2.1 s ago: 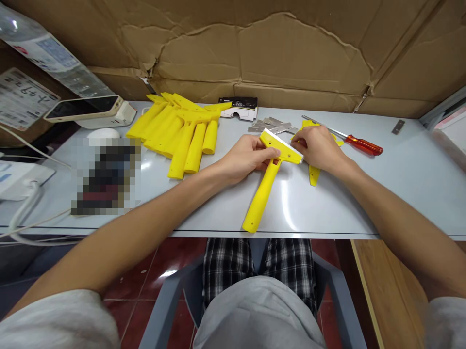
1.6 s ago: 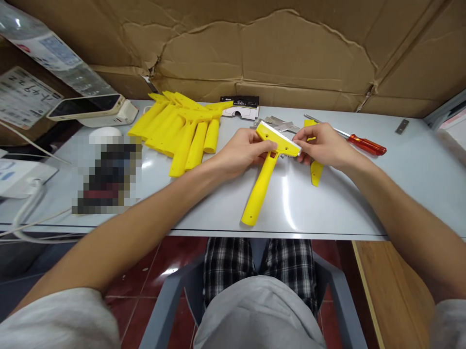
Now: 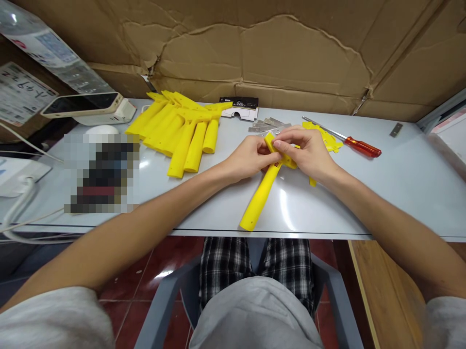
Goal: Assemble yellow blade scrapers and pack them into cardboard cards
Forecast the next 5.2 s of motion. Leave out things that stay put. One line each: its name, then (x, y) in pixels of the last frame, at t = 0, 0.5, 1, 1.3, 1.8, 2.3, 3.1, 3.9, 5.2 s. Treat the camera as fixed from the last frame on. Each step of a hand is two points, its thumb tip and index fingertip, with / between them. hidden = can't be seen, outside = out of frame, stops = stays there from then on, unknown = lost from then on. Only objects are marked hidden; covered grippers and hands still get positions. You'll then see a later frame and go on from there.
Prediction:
yellow blade scraper: (269, 174) (269, 173) (268, 173) (267, 172) (265, 162) (268, 162) (267, 165) (266, 165) (260, 159)
left hand: (285, 157)/(275, 163) (283, 156)/(279, 159) (281, 155)/(278, 160) (281, 154)/(278, 158) (275, 143)/(272, 145) (274, 139)/(273, 144) (274, 145)/(272, 145) (283, 154)/(273, 133) (272, 157)/(276, 138)
right hand: (271, 143)/(271, 144) (287, 122)/(278, 124) (289, 146)/(273, 148) (285, 144)/(275, 143) (285, 134)/(284, 145) (286, 145)/(289, 149) (282, 148)/(284, 152) (285, 147)/(283, 150) (281, 137)/(283, 147)

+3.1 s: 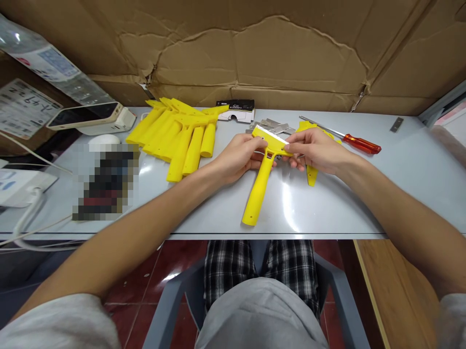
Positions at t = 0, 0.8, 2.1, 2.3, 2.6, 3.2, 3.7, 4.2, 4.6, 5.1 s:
yellow blade scraper: (265, 167) (264, 166) (257, 160) (257, 156) (252, 164) stops
left hand: (271, 146)/(269, 146) (279, 155)/(269, 134) (269, 158)/(273, 139) (267, 160)/(272, 136) (266, 161)/(261, 158) (259, 161)/(254, 154) (275, 161)/(257, 158) stops
right hand: (279, 149)/(282, 152) (282, 147)/(280, 150) (277, 138)/(280, 148) (293, 109)/(291, 133) (293, 147)/(292, 148) (292, 156)/(286, 157) (295, 155)/(291, 156) (292, 151)/(286, 151) (296, 148)/(291, 150) unknown

